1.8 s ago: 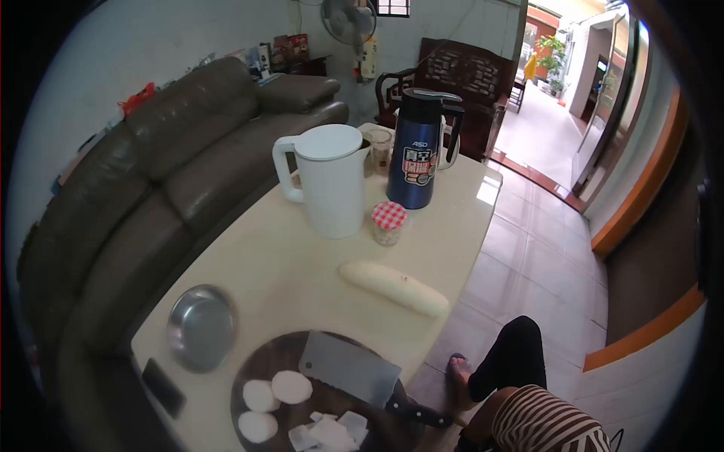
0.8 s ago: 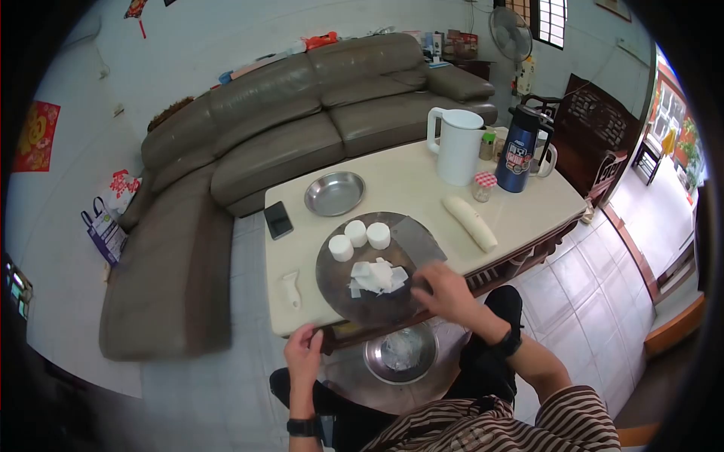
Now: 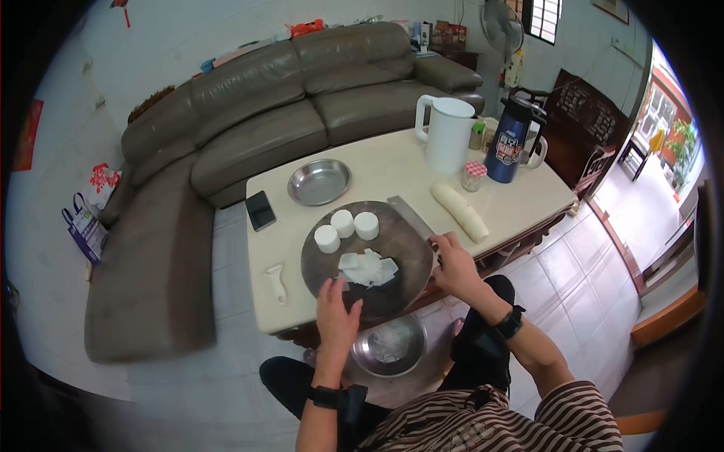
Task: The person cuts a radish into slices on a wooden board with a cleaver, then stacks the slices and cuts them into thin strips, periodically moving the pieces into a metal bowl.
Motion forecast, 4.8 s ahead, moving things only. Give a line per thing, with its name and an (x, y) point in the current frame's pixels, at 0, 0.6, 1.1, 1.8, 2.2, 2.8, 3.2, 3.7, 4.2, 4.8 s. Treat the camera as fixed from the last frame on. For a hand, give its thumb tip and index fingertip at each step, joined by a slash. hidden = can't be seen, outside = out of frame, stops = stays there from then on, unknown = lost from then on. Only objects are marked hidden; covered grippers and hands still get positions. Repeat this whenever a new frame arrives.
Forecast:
steel cleaver with black handle: (414, 221) (430, 272) (438, 265) (449, 268) (446, 268) (419, 278) (419, 285) (418, 286) (401, 290) (374, 300)
thin white radish slice: hidden hidden hidden hidden hidden (360, 278) (367, 299) stops
left hand: (357, 303)/(340, 280) (345, 291)/(336, 275) (345, 277)/(342, 269) (382, 271)/(381, 266) (404, 284)/(403, 280) (358, 283)/(356, 279) (360, 303)/(362, 299) (357, 297)/(356, 292) (358, 313)/(355, 304) (361, 322)/(364, 310)
right hand: (437, 271)/(430, 246) (459, 296)/(444, 286) (463, 289)/(449, 276) (476, 298)/(461, 281) (473, 302)/(459, 281) (453, 312)/(438, 296) (458, 315)/(441, 299) (456, 314)/(449, 298) (450, 316)/(437, 297) (425, 327)/(414, 308)

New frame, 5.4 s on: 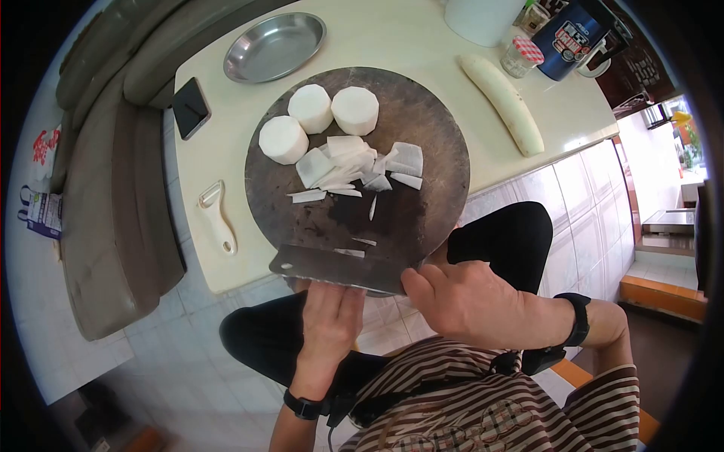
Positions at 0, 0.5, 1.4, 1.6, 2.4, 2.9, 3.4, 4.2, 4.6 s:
steel cleaver with black handle: (345, 270) (321, 269) (338, 256) (342, 266) (343, 261) (324, 268) (390, 230) (453, 206) (450, 213)
thin white radish slice: (352, 252) (356, 250) (365, 242) (365, 242) (365, 242) (365, 242) (365, 242) (374, 242) (363, 244)
left hand: (357, 290)/(356, 276) (360, 292)/(357, 275) (363, 289)/(358, 272) (360, 291)/(356, 273) (360, 289)/(356, 272) (360, 290)/(356, 273) (368, 286)/(365, 258) (369, 241)/(378, 230) (344, 262)/(356, 233)
right hand: (437, 305)/(432, 288) (407, 296)/(403, 281) (421, 290)/(418, 276) (432, 300)/(428, 286) (432, 294)/(429, 280) (408, 302)/(401, 287) (459, 278)/(472, 270) (503, 266)/(517, 263) (496, 274)/(510, 270)

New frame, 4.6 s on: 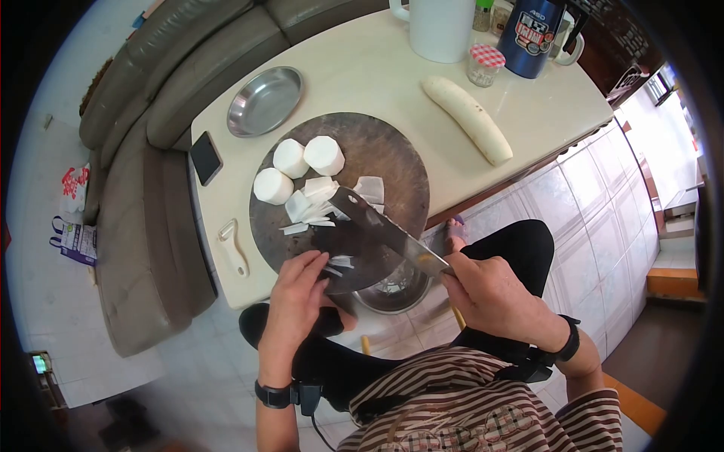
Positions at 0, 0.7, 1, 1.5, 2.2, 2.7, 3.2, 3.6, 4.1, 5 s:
steel cleaver with black handle: (391, 233) (393, 243) (397, 241) (391, 245) (381, 232) (367, 240) (351, 249) (344, 251) (350, 254) (329, 255)
thin white radish slice: (338, 264) (387, 291) (383, 286) (379, 287) hidden hidden hidden hidden hidden hidden
narrow white radish strip: (321, 223) (321, 223) (321, 223) (321, 223) (325, 222) (327, 255) stops
left hand: (320, 279)/(326, 255) (373, 302)/(379, 289) (377, 302)/(380, 291) (380, 303)/(381, 296) (320, 238)/(323, 219) (337, 297)/(337, 265) (329, 275)/(328, 254) (334, 278)/(327, 256) (333, 276)/(328, 256) (336, 277)/(329, 262)
right hand: (442, 283)/(456, 279) (446, 293)/(460, 290) (448, 293)/(463, 290) (443, 296)/(457, 291) (437, 279)/(451, 278) (429, 282)/(442, 279) (415, 286)/(417, 280) (405, 285)/(406, 280) (409, 287)/(411, 283) (392, 300)/(386, 286)

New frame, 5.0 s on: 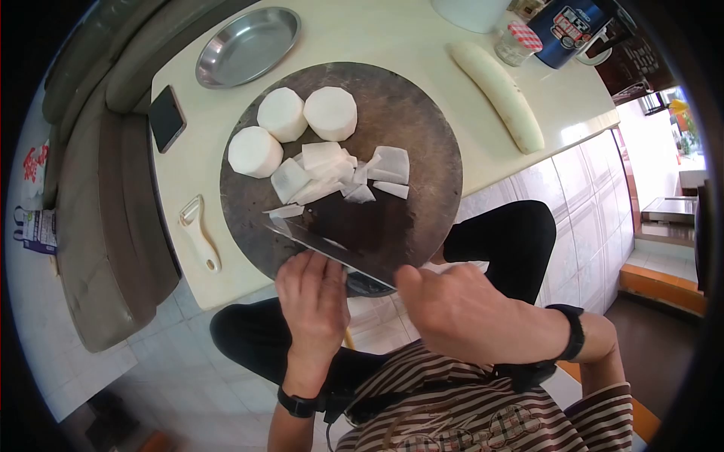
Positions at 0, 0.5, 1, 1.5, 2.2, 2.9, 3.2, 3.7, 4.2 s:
steel cleaver with black handle: (339, 252) (368, 251) (369, 258) (368, 266) (353, 270) (336, 260) (371, 248) (373, 261) (375, 285)
left hand: (342, 276)/(335, 260) (340, 274)/(334, 258) (334, 273)/(332, 254) (335, 273)/(333, 258) (337, 278)/(330, 265) (337, 278)/(331, 263) (338, 275)/(329, 260) (351, 293)/(352, 273) (352, 296)/(350, 284)
right hand: (424, 311)/(420, 296) (450, 313)/(451, 295) (454, 313)/(455, 299) (454, 320)/(453, 302) (445, 322)/(442, 308) (425, 306)/(419, 292) (451, 302)/(455, 293) (458, 302)/(463, 297) (465, 316)/(464, 302)

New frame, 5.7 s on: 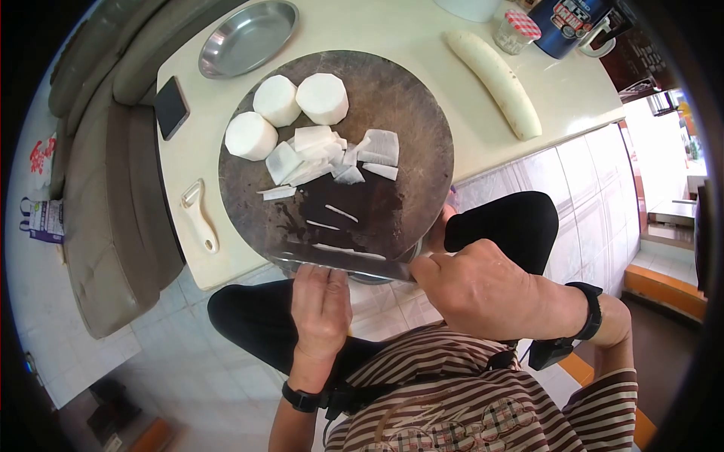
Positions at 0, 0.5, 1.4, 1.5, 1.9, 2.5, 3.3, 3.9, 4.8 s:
steel cleaver with black handle: (348, 264) (330, 261) (366, 228) (371, 230) (390, 197) (488, 177) (502, 170) (499, 165) (508, 168)
short white radish strip: (345, 251) (339, 249) (340, 241) (341, 240) (341, 235) (361, 266) (375, 265) (380, 272) (393, 270)
left hand: (339, 278)/(339, 266) (339, 277)/(338, 265) (276, 235)/(303, 202) (278, 231)/(300, 202) (310, 233)/(329, 213) (339, 245)/(345, 217) (363, 285)/(375, 269) (395, 301)/(409, 285) (398, 294)/(411, 282)
right hand: (444, 296)/(437, 279) (421, 290)/(416, 277) (423, 278)/(423, 289) (424, 278)/(425, 291) (434, 252)/(438, 274) (519, 216)/(511, 223) (529, 207)/(522, 228) (528, 205)/(514, 217) (536, 210)/(530, 221)

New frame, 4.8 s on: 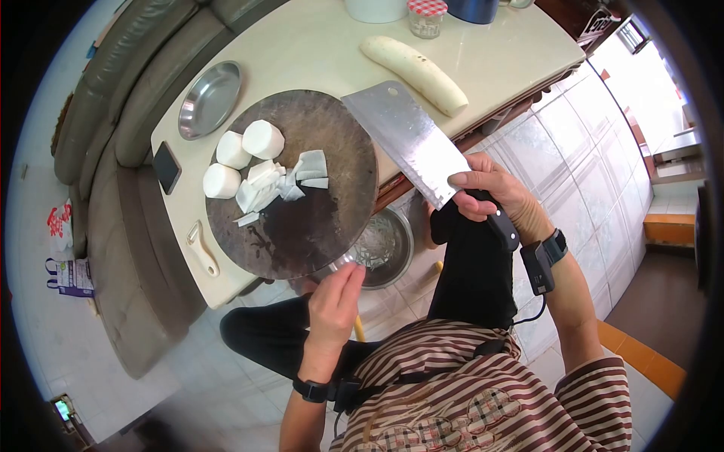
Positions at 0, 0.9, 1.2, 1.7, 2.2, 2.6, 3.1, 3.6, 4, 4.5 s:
steel cleaver with black handle: (412, 147) (413, 145) (417, 146) (410, 144) (364, 181) (321, 239) (336, 238) (327, 241) (320, 246) (283, 255)
flat white radish strip: (248, 219) (248, 219) (248, 219) (262, 223) (307, 245) (305, 249) (309, 248) (312, 248) (315, 248) (316, 241)
left hand: (357, 286)/(362, 272) (351, 273)/(352, 263) (280, 254)/(274, 241) (254, 237)/(251, 229) (299, 268)/(293, 250) (316, 275)/(300, 252) (327, 288)/(305, 265) (341, 278)/(310, 257) (343, 281)/(315, 265) (340, 284)/(313, 263)
right hand: (455, 176)/(455, 189) (459, 179)/(458, 191) (456, 177)/(459, 192) (449, 174)/(447, 185) (415, 221)/(427, 232) (383, 245)/(386, 238) (396, 235)/(393, 230) (396, 231)/(382, 219) (388, 231)/(372, 214) (347, 241)/(340, 230)

